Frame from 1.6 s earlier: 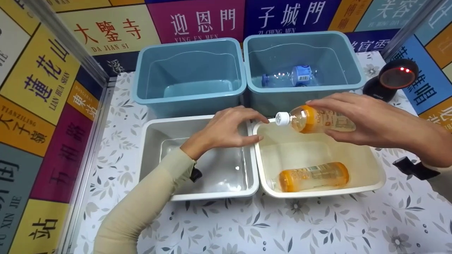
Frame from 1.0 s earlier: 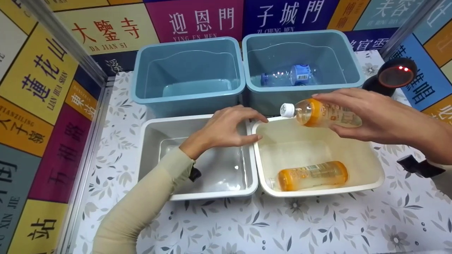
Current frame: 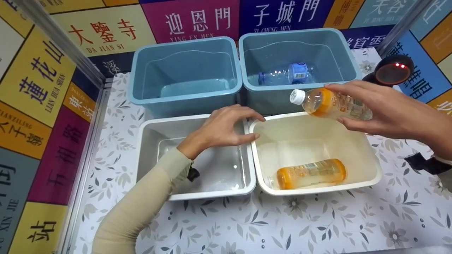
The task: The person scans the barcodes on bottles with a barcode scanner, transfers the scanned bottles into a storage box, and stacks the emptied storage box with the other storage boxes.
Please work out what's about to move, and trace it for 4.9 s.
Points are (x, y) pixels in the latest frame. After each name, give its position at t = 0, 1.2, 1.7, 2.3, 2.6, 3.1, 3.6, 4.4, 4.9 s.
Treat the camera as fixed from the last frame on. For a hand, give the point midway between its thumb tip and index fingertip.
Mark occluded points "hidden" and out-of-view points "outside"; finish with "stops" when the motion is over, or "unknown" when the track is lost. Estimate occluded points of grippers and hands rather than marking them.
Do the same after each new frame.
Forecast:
orange-labeled bottle with white cap: (338, 105) (360, 97) (368, 97) (379, 92) (388, 89) (390, 86) (390, 83) (390, 77) (389, 75)
right hand: (337, 104) (361, 89) (368, 88) (380, 79) (389, 74) (396, 70) (394, 68) (398, 62) (401, 60)

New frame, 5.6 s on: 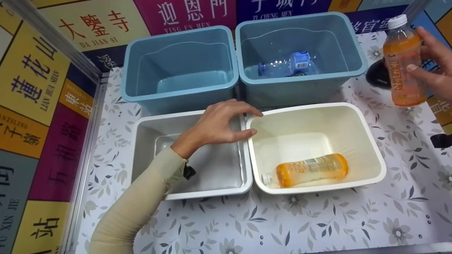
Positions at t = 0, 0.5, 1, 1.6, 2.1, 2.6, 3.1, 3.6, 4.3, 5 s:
orange-labeled bottle with white cap: (405, 65) (407, 65) (409, 65) (408, 62) (402, 56) (392, 52) (376, 51) (357, 52) (339, 51) (311, 47)
right hand: (417, 48) (417, 50) (421, 50) (423, 46) (414, 43) (404, 39) (387, 40) (367, 41) (343, 41) (315, 36)

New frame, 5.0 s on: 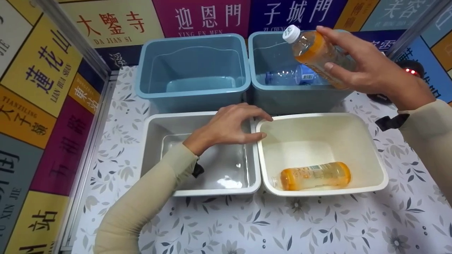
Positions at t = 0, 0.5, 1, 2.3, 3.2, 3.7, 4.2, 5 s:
orange-labeled bottle with white cap: (323, 59) (298, 53) (279, 48) (238, 50) (217, 51) (202, 49) (194, 50) (194, 77)
right hand: (328, 49) (303, 45) (284, 42) (241, 48) (220, 49) (206, 48) (198, 48) (199, 48)

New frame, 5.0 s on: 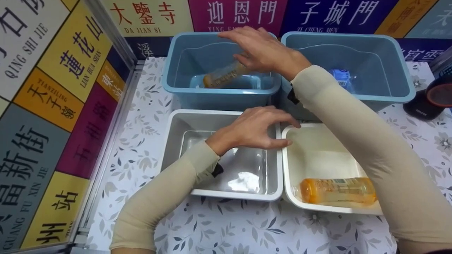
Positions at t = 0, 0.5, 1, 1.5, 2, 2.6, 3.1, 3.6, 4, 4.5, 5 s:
right hand: (231, 44) (233, 45) (238, 51) (249, 50) (264, 59) (293, 72) (311, 97) (319, 111) (323, 118) (328, 129) (332, 149)

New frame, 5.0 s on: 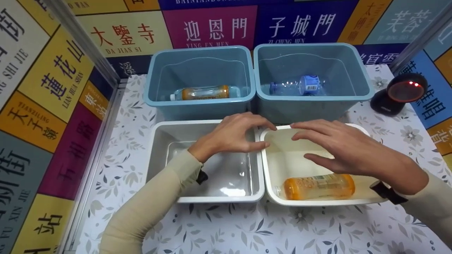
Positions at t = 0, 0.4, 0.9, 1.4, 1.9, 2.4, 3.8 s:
right hand: (303, 146) (305, 156) (303, 163) (300, 170) (301, 175) (300, 182) (302, 179)

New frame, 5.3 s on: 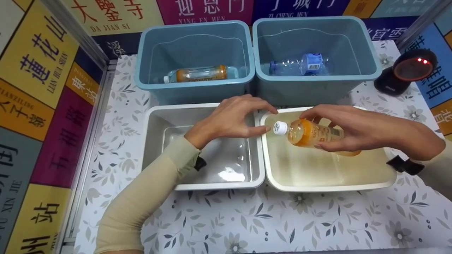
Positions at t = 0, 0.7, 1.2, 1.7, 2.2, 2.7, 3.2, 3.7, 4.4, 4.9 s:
orange-labeled bottle with white cap: (320, 137) (325, 142) (333, 136) (348, 119) (364, 109) (393, 89) (406, 82) (412, 81) (413, 78) (410, 75)
right hand: (312, 131) (313, 132) (321, 121) (339, 100) (352, 99) (384, 75) (403, 68) (411, 68) (415, 64) (414, 61)

